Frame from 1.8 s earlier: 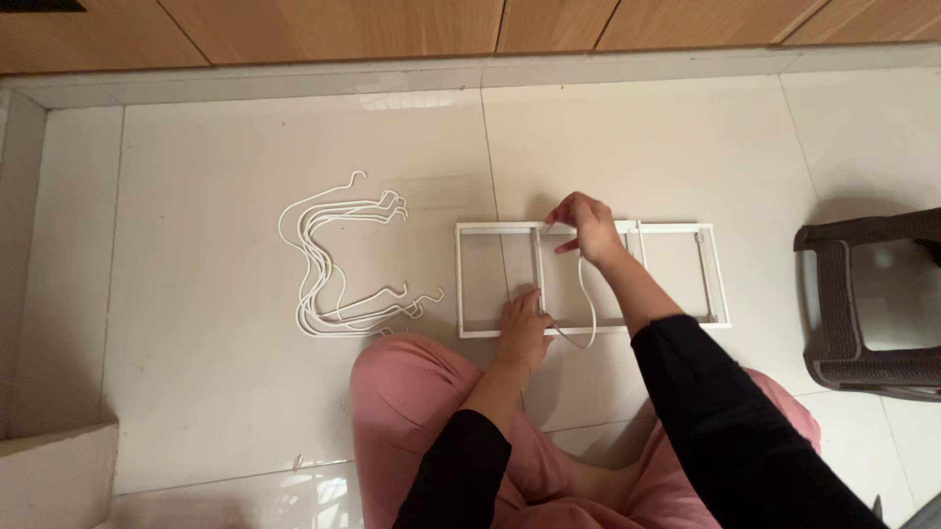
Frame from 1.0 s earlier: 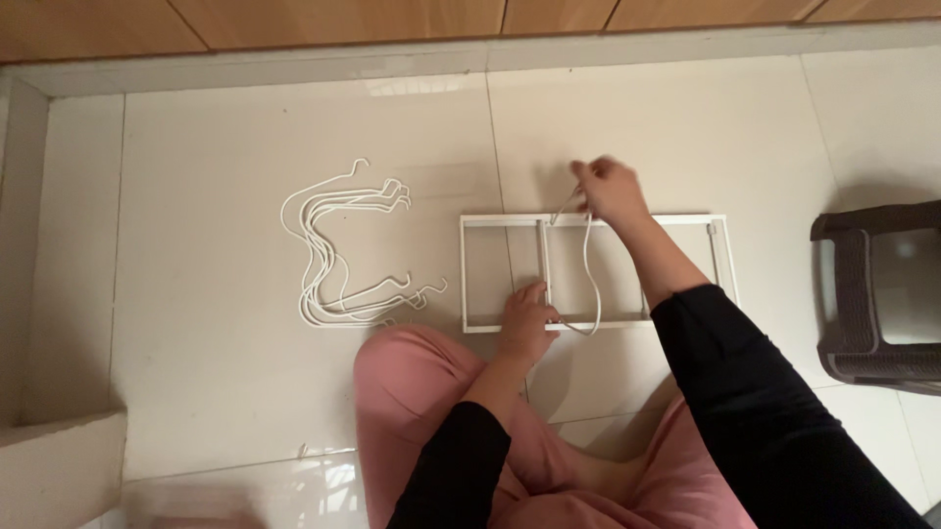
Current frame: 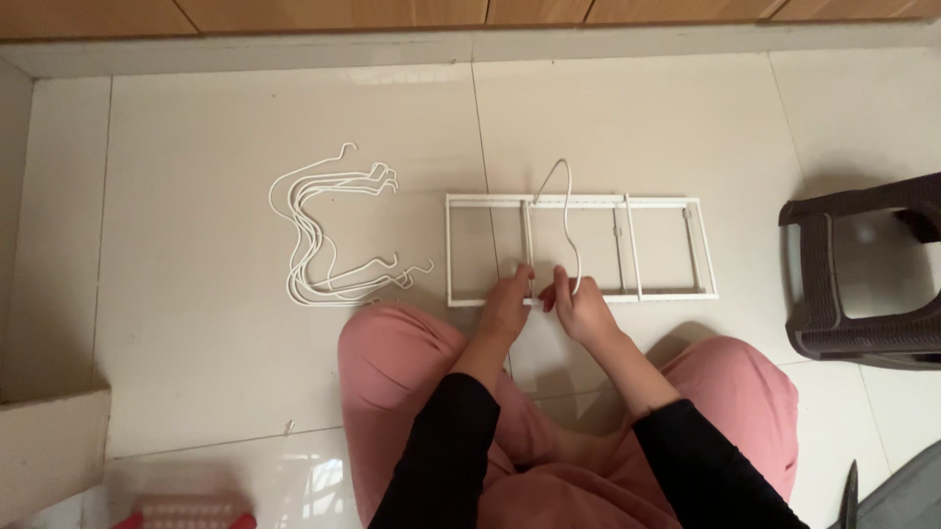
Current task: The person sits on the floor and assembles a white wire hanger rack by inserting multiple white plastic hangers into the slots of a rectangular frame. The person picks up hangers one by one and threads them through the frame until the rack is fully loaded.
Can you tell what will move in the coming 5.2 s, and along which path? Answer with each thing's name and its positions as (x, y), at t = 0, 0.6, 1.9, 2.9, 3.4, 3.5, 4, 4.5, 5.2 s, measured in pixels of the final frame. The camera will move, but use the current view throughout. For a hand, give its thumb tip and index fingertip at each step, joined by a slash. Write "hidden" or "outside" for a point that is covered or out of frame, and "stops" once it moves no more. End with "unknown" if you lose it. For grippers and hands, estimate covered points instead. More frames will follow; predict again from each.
white wavy wire hanger: (319, 235) (319, 235) (319, 235) (340, 186) (363, 213) (364, 219) (363, 232) (356, 227) (393, 222)
left hand: (527, 308)/(530, 278) (525, 309)/(526, 272) (395, 242)/(387, 225) (338, 193)/(346, 210) (361, 202)/(365, 218) (361, 208)/(364, 224) (356, 228)/(364, 241) (352, 230)/(359, 243) (402, 217)/(402, 199)
right hand: (555, 270)/(544, 306) (569, 315)/(566, 282) (591, 325)/(600, 284) (594, 272)/(598, 252) (616, 274)/(620, 254) (615, 279)/(618, 263) (415, 300)/(406, 277) (415, 281)/(403, 274) (442, 275)/(431, 268)

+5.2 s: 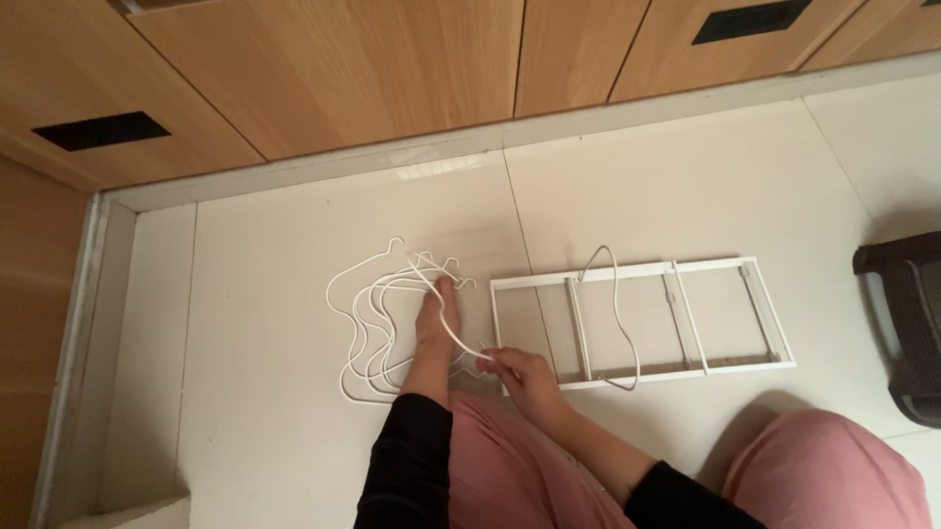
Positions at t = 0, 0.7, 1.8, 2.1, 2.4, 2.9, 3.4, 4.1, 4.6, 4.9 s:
white wavy wire hanger: (443, 314) (467, 309) (801, 370) (707, 303) (695, 303) (687, 306) (691, 297) (679, 305) (686, 302) (694, 295)
left hand: (451, 301)/(450, 284) (441, 286)/(415, 252) (734, 406)/(727, 374) (696, 447)/(685, 419) (674, 418)/(656, 373) (664, 407)/(645, 376) (652, 391)/(637, 370) (661, 391)/(639, 368) (663, 392)/(638, 373) (662, 395)/(640, 378)
right hand: (493, 362)/(482, 356) (530, 378)/(513, 375) (770, 334)/(771, 372) (686, 277)/(694, 306) (676, 281)/(680, 308) (670, 278)/(671, 304) (674, 265)/(677, 293) (658, 294)/(673, 291) (689, 378)/(695, 383) (689, 380)/(687, 380)

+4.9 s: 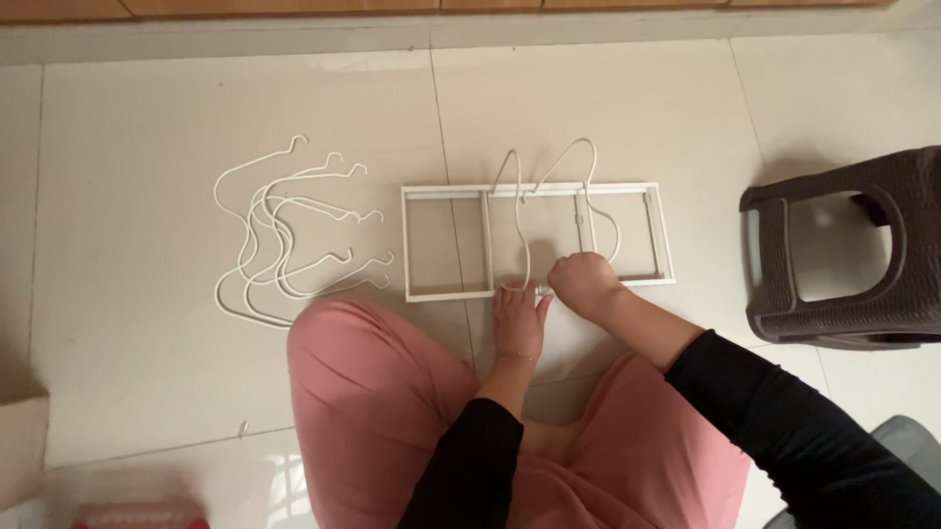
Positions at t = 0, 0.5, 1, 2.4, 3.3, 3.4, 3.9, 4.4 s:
white wavy wire hanger: (591, 204) (607, 202) (602, 208) (593, 221) (576, 213) (573, 216) (559, 220) (564, 217)
left hand: (550, 297)/(533, 282) (528, 306)/(537, 282) (531, 306)/(537, 284) (521, 301)/(521, 297) (524, 306)/(524, 306) (524, 305)/(524, 306) (523, 308)/(524, 302) (534, 327)/(536, 308)
right hand: (575, 284)/(574, 284) (575, 280)/(583, 285) (568, 285)/(568, 287) (570, 292)/(565, 292) (541, 299)/(553, 295) (549, 296)/(551, 291) (561, 300)/(553, 297) (565, 262)/(561, 265)

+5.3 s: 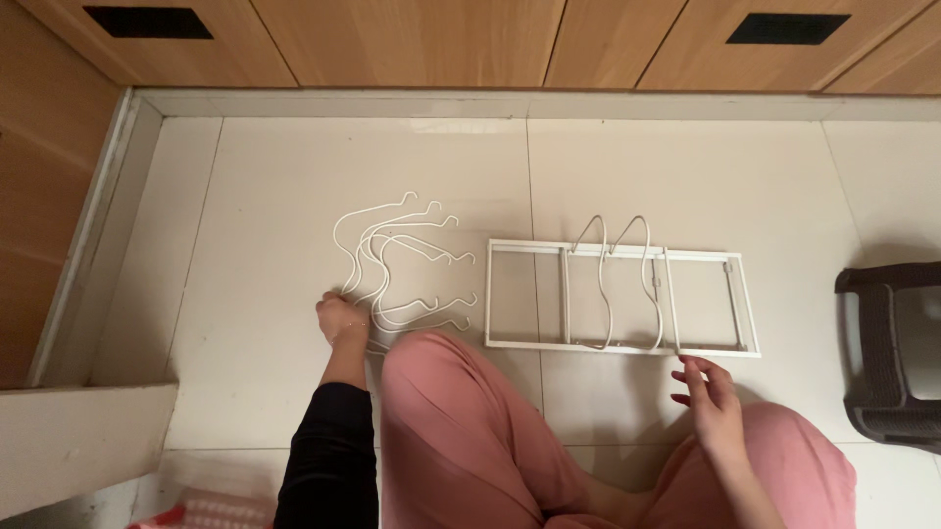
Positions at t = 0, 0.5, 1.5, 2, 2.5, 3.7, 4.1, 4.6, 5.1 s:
white rectangular rack frame: (619, 298) (619, 298) (619, 298) (619, 298) (619, 298) (627, 327) (627, 333) stops
white wavy wire hanger: (359, 276) (357, 279) (351, 258) (911, 490) (893, 435) (738, 309) (742, 334) (750, 355) (745, 355)
left hand: (365, 305)/(341, 301) (338, 298)/(332, 301) (317, 301)/(320, 296) outside outside/(877, 520) (685, 391)/(694, 367) (705, 396)/(689, 395) (706, 407)/(685, 397) (705, 406)/(685, 398)
right hand: (693, 367)/(685, 359) (681, 364)/(676, 357) (678, 372)/(687, 355) outside (895, 377)/(872, 331) (732, 247)/(712, 240) (746, 269)/(722, 263) (761, 295)/(733, 280) (755, 286)/(723, 283)

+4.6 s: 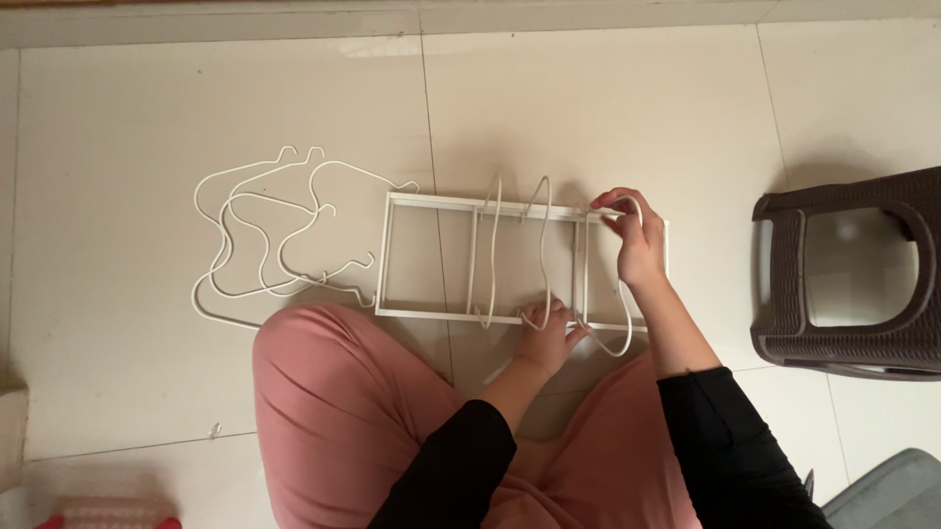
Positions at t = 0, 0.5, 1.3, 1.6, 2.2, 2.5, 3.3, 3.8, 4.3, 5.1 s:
white wavy wire hanger: (620, 279) (618, 279) (608, 262) (612, 260) (611, 260) (603, 259) stops
white wavy wire hanger: (306, 226) (306, 226) (306, 226) (306, 226) (306, 226) (305, 225) (405, 223) (488, 259) (502, 256) (478, 247)
left hand: (589, 331)/(572, 322) (589, 329)/(573, 323) (587, 326)/(574, 328) (586, 331)/(571, 324) (280, 259)/(270, 248) (293, 256)/(277, 247) (394, 282)/(394, 277) (480, 324)/(469, 323) (448, 332)/(475, 340) (485, 350)/(478, 333)
right hand: (629, 217)/(604, 201) (625, 208)/(597, 205) (615, 199)/(594, 193) (612, 206)/(618, 187) (613, 293)/(625, 280) (610, 305)/(644, 285) (499, 137)/(517, 95) (485, 185)/(463, 179) (480, 175)/(466, 173) (454, 166)/(442, 171)

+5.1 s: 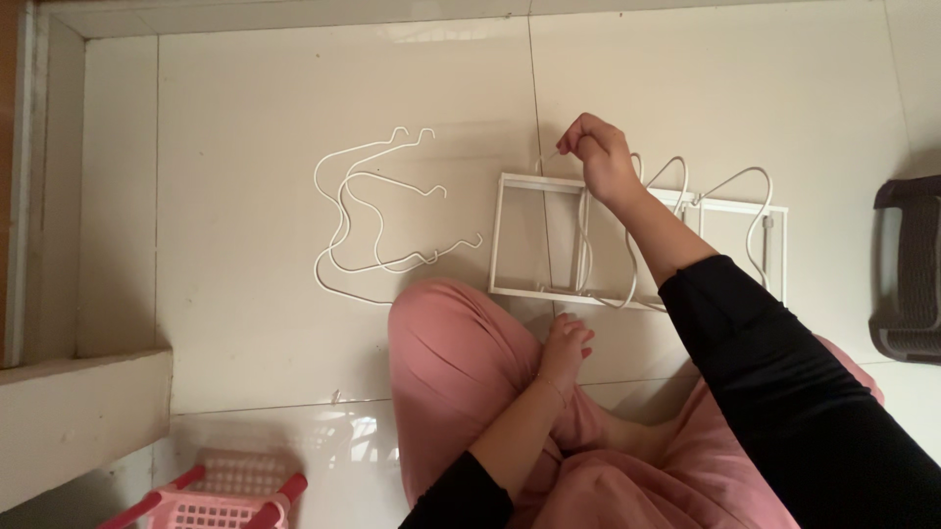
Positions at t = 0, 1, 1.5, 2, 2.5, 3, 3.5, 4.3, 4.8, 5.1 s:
white wavy wire hanger: (340, 229) (340, 229) (340, 229) (340, 229) (340, 229) (340, 229) (340, 229) (339, 220) (369, 244) (375, 237)
left hand: (581, 333)/(570, 315) (551, 286)/(550, 290) (564, 293)/(555, 296) (561, 296)/(551, 299) (568, 298)/(567, 306) (571, 301)/(565, 303) (557, 282)/(559, 292) (349, 285)/(314, 283) (322, 276)/(322, 283) (297, 260)/(315, 285)
right hand: (584, 143)/(572, 149) (592, 158)/(579, 147) (601, 163)/(586, 180) (592, 165)/(591, 187) (589, 158)/(584, 175) (592, 155)/(580, 176) (575, 169)/(589, 135) (546, 336)/(543, 312) (550, 345)/(541, 336) (628, 319)/(659, 325)

